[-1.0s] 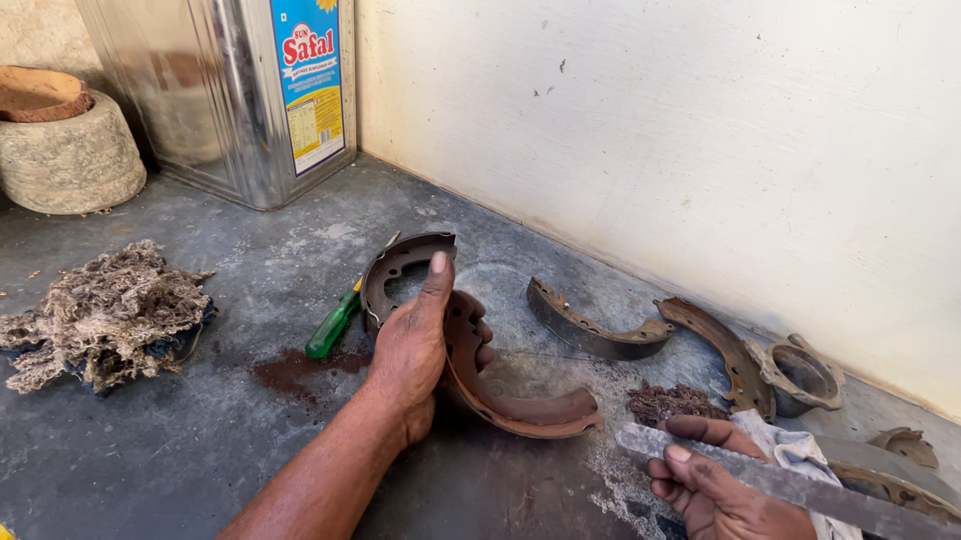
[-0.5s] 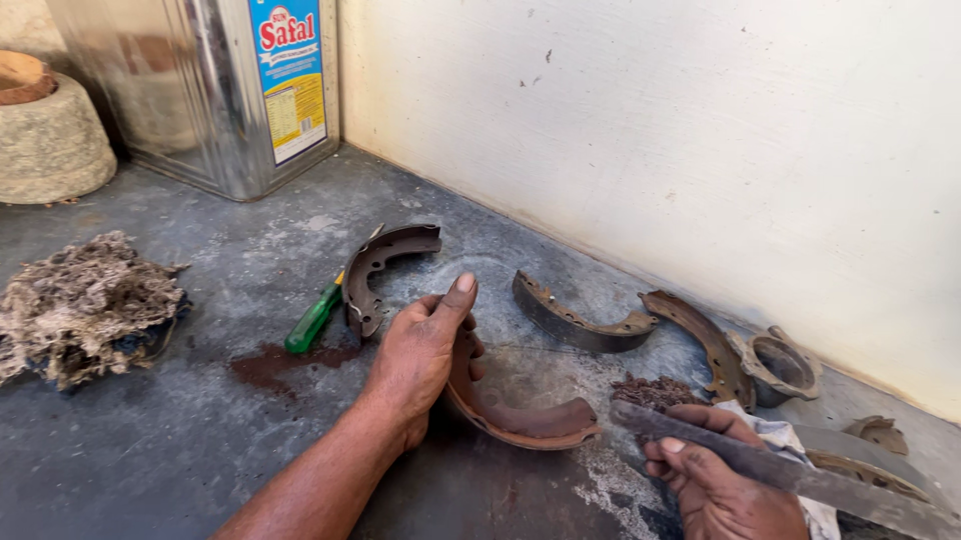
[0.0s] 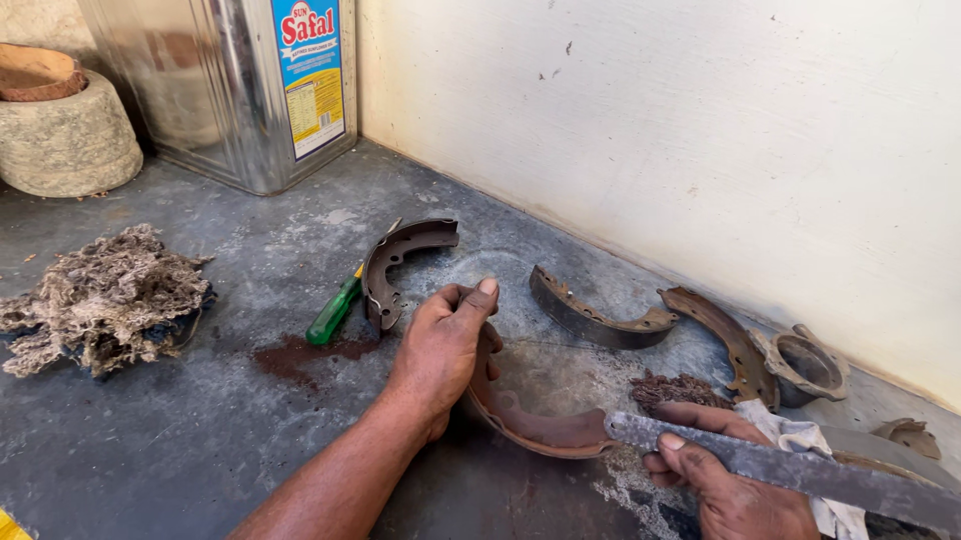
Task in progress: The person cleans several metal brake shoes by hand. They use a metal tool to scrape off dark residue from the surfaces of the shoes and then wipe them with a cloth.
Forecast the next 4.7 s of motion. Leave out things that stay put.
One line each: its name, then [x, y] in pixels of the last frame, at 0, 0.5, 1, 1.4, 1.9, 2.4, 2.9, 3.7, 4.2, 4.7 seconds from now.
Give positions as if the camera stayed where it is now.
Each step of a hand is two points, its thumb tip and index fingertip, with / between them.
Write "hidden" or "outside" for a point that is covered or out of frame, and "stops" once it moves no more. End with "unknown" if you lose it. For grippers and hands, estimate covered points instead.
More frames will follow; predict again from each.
rusty curved brake shoe: [514, 422] [516, 420] [515, 427] [514, 437] [512, 441] [517, 436] [512, 430] [495, 410] [491, 421] [501, 366]
flat metal scraper blade: [788, 469] [776, 444] [772, 446] [764, 458] [740, 462] [911, 468] [816, 437] [795, 448] stops
dark brown rag wad: [676, 393] [676, 393] [676, 393] [676, 393] [676, 393] [676, 393] [676, 393] [474, 305] [488, 366] [503, 406]
left hand: [490, 282]/[496, 312] [494, 292]/[496, 311] [501, 290]/[500, 311] [507, 294]/[505, 315] [507, 297]/[508, 319] [497, 292]/[498, 316] [472, 274]/[512, 311] [479, 293]/[517, 301] [469, 281]/[505, 299] [485, 285]/[508, 292]
right hand: [678, 429]/[675, 421] [666, 418]/[658, 409] [643, 442]/[645, 429] [636, 467]/[632, 448] [614, 471]/[609, 456] [800, 440]/[789, 430] [809, 467]/[818, 428] [503, 339]/[507, 306] [511, 430]/[487, 385] [526, 476]/[520, 431]

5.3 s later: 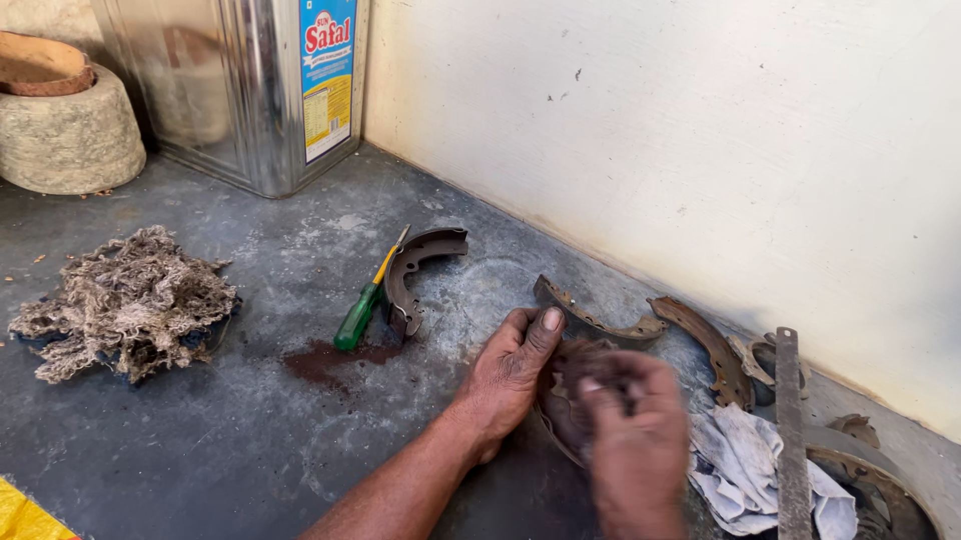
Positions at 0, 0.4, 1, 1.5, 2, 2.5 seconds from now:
rusty curved brake shoe: [553, 430] [550, 441] [529, 431] [536, 437] [524, 419] [523, 413]
dark brown rag wad: [583, 382] [632, 369] [564, 448] [587, 441] [550, 420] [536, 430]
left hand: [553, 312]/[557, 318] [539, 308]/[564, 324] [532, 309]/[559, 320] [541, 305]/[560, 314] [532, 304]/[551, 324] [529, 300]/[545, 324]
right hand: [585, 382]/[596, 359] [654, 361]/[649, 336] [568, 499]/[557, 468] [599, 446]/[596, 421] [531, 444]/[532, 408] [536, 436]/[533, 410]

